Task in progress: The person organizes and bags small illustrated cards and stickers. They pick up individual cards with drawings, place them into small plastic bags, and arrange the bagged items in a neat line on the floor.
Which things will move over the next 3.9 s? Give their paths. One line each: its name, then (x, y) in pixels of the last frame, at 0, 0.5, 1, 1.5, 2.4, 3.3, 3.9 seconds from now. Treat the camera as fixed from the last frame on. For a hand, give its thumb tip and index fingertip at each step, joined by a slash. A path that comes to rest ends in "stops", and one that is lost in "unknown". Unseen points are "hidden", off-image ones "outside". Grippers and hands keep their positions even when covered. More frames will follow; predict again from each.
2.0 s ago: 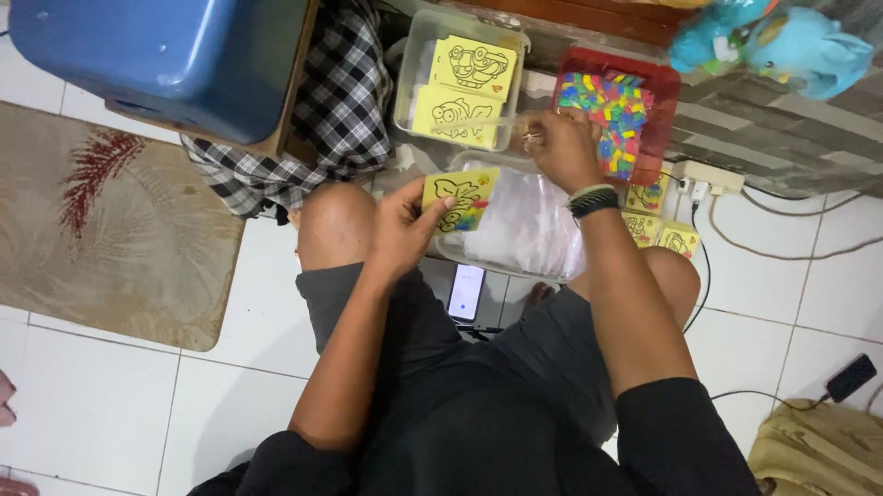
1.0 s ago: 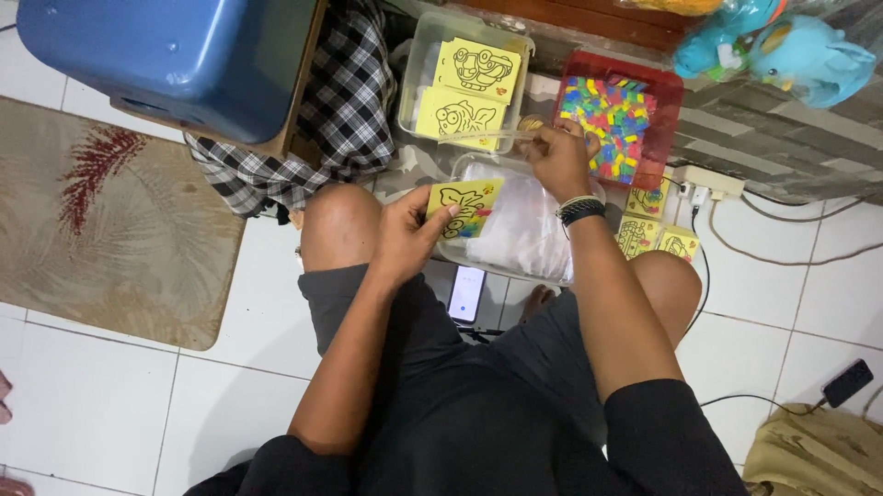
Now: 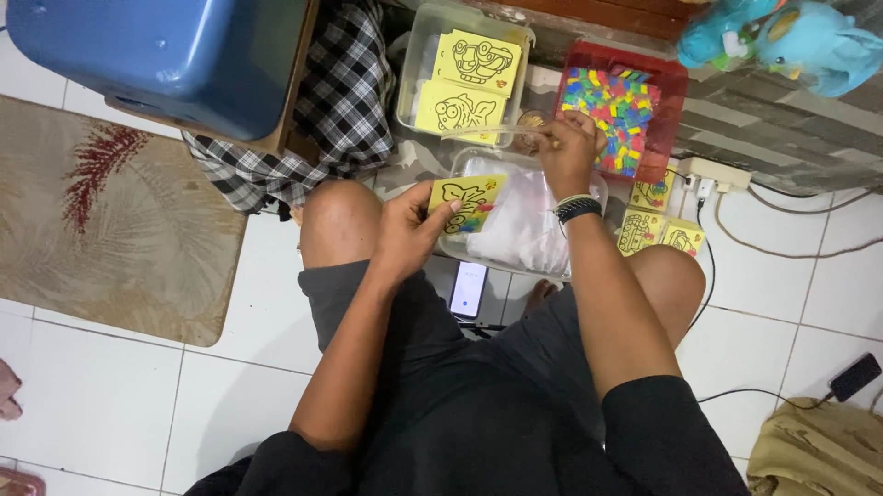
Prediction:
bagged yellow fish card: (466, 205) (469, 207) (522, 223) (524, 231) (525, 228) (539, 227) (565, 225)
thin wooden stick: (535, 132) (555, 122) (610, 179) (579, 201) hidden hidden hidden
left hand: (458, 205)/(458, 195) (461, 205)/(459, 192) (511, 224)/(519, 211) (510, 231)/(520, 215) (518, 228)/(523, 211) (530, 207)/(536, 200) (541, 211)/(534, 137)
right hand: (535, 138)/(538, 133) (568, 111)/(568, 102) (623, 189)/(640, 190) (585, 194)/(600, 186) (571, 218)/(588, 176) (576, 205)/(640, 140) (619, 193)/(597, 209)

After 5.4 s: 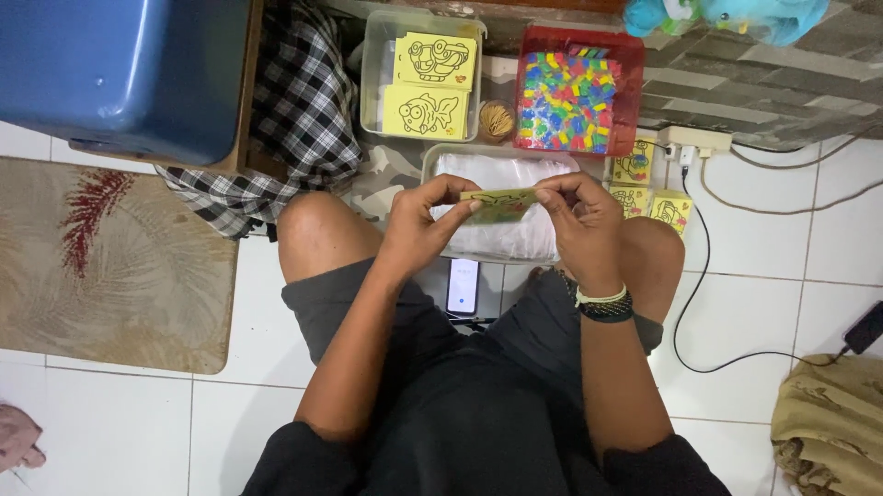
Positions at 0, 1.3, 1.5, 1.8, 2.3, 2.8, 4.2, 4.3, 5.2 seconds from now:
bagged yellow fish card: (499, 204) (746, 236) (754, 270) (660, 265) (595, 264) (603, 264) hidden hidden hidden
left hand: (476, 205)/(478, 194) (482, 245)/(477, 200) (484, 245)/(485, 200) (480, 242)/(487, 198) (494, 243)/(501, 198) (493, 245)/(496, 200) (485, 221)/(490, 213) (478, 215)/(480, 210) (487, 210)/(488, 186)
right hand: (538, 189)/(538, 189) (765, 259)/(784, 253) (770, 291)/(782, 286) (670, 277)/(680, 275) (619, 269)/(614, 268) (627, 270)/(618, 273) (624, 211)/(614, 201) (601, 215)/(593, 209) (562, 169)/(585, 141)

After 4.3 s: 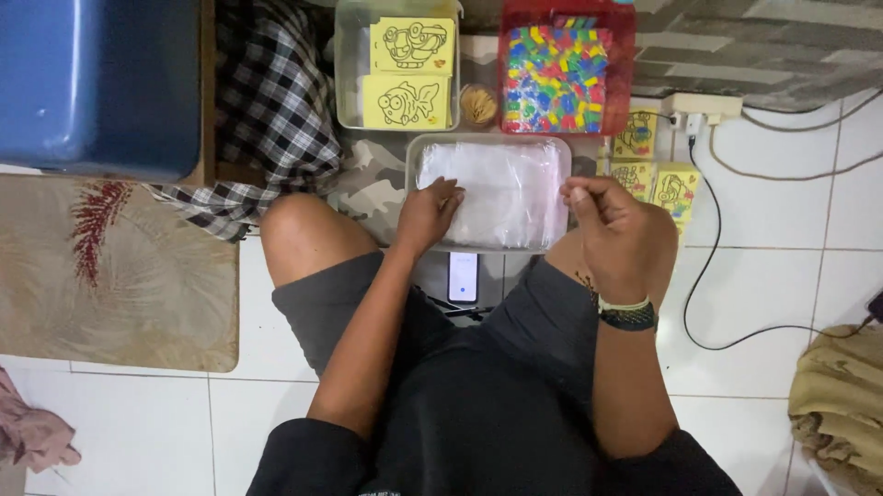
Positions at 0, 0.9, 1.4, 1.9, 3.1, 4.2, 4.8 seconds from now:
small clear plastic bag: hidden (533, 144) (595, 122) (519, 200) (500, 220) (425, 205) (390, 201)
left hand: (459, 197)/(462, 192) (456, 195)/(455, 169) (458, 202)/(461, 182) (506, 213)/(512, 183) (494, 231)/(510, 198) (417, 222)/(423, 211) (386, 226)/(393, 219)
right hand: (575, 193)/(567, 187) (534, 145)/(559, 112) (611, 151)/(649, 116) (525, 205)/(553, 145) (484, 214)/(500, 213) (426, 88)/(420, 68) (415, 67)/(411, 50)

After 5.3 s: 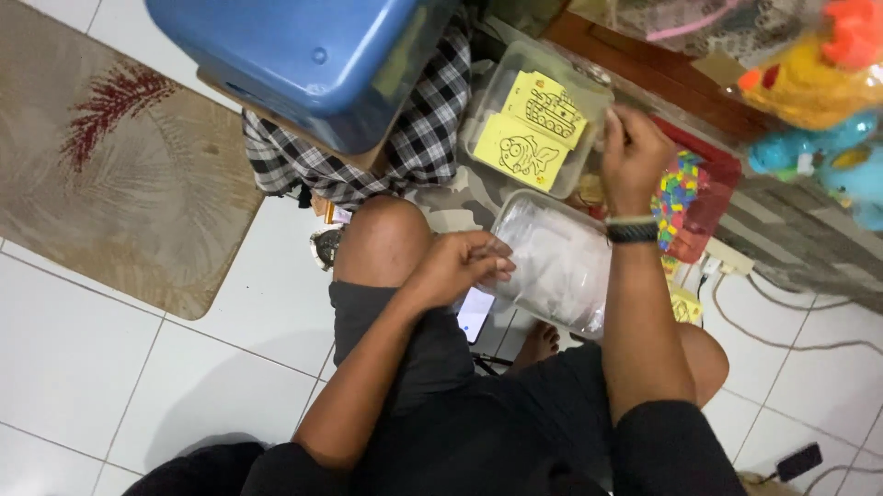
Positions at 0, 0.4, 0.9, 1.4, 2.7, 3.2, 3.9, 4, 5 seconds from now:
yellow car card: (607, 138) (698, 240) (736, 312) (698, 305) (666, 310) (616, 335) (572, 303) (570, 302) (559, 295)
small clear plastic bag: (517, 251) (550, 263) (624, 309) (627, 322) (608, 324) (617, 332) (576, 296) (574, 294) (564, 285)
left hand: (497, 265)/(506, 257) (537, 272)/(542, 263) (606, 327)/(610, 318) (611, 334)/(620, 325) (605, 325)/(617, 312) (618, 323)/(627, 315) (560, 301)/(564, 291) (557, 298)/(563, 289) (548, 293)/(550, 285)
right hand: (610, 115)/(610, 108) (690, 280)/(743, 267) (716, 336)/(831, 327) (698, 332)/(777, 304) (723, 318)/(739, 301) (653, 342)/(664, 331) (665, 277)/(662, 275) (674, 247)/(675, 245) (708, 218)/(697, 224)

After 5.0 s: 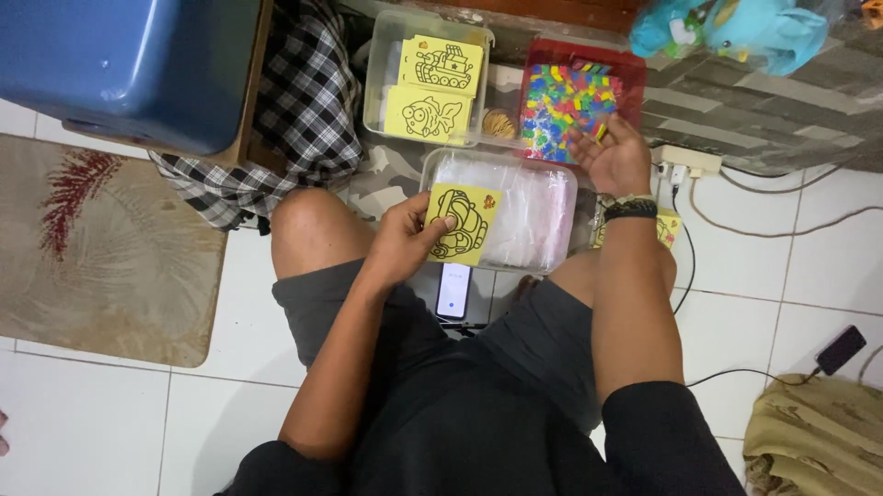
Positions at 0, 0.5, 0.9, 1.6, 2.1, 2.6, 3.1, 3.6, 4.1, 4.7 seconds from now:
yellow car card: (462, 223) (477, 220) (493, 220) (493, 227) (464, 199) (421, 196) (423, 199) (422, 199) (423, 201) (472, 207)
small clear plastic bag: (465, 212) (481, 208) (497, 210) (497, 218) (466, 191) (422, 183) (424, 185) (423, 186) (424, 187) (476, 198)
strip of multicolored packets: (596, 136) (595, 154) (581, 175) (519, 209) (470, 214) (432, 210) (433, 214) (431, 215) (433, 216) (476, 221)
thin wooden stick: hidden hidden hidden hidden hidden hidden hidden (506, 123) (507, 119) (593, 145)
left hand: (452, 224)/(453, 217) (463, 221)/(467, 208) (468, 224)/(483, 209) (474, 232)/(488, 215) (450, 208)/(452, 190) (413, 203)/(413, 187) (414, 204)/(415, 187) (411, 206)/(413, 190) (414, 206)/(414, 190) (456, 213)/(462, 198)
right hand: (615, 113)/(607, 122) (598, 161)/(601, 141) (575, 173)/(578, 161) (531, 198)/(522, 194) (566, 149)/(563, 139) (498, 147)/(490, 139) (512, 145)/(510, 148) (507, 121)/(507, 120) (510, 114)/(509, 113) (622, 132)/(632, 132)

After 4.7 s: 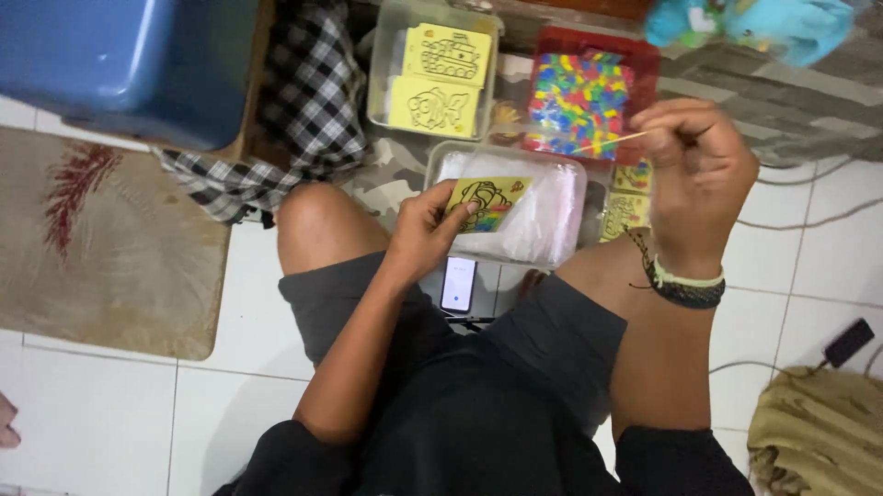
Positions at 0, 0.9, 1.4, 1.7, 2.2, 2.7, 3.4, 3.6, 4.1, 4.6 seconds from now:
yellow car card: (486, 204) (502, 221) (497, 220) (503, 219) (517, 211) (527, 219) (510, 220) (508, 221) (520, 226) (523, 205)
small clear plastic bag: (490, 194) (507, 212) (503, 210) (507, 212) (517, 208) (527, 214) (510, 220) (508, 221) (520, 226) (523, 205)
strip of multicolored packets: (490, 218) (513, 238) (503, 238) (511, 235) (520, 216) (536, 229) (517, 232) (518, 232) (537, 240) (543, 226)
thin wooden stick: (613, 141) (529, 196) hidden hidden hidden hidden hidden hidden hidden hidden
left hand: (469, 210)/(476, 194) (498, 229)/(502, 207) (495, 223)/(493, 203) (499, 228)/(498, 201) (501, 197)/(505, 192) (512, 217)/(504, 152) (500, 209)/(510, 187) (496, 200)/(500, 193) (495, 209)/(496, 200) (498, 184)/(493, 174)
right hand: (644, 127)/(654, 128) (522, 191)/(530, 190) (547, 203)/(605, 123) (555, 192)/(557, 190) (548, 198)/(545, 199) (575, 181)/(563, 205) (549, 212)/(547, 203) (549, 207)/(551, 206) (565, 188)/(561, 193) (552, 201)/(558, 198)

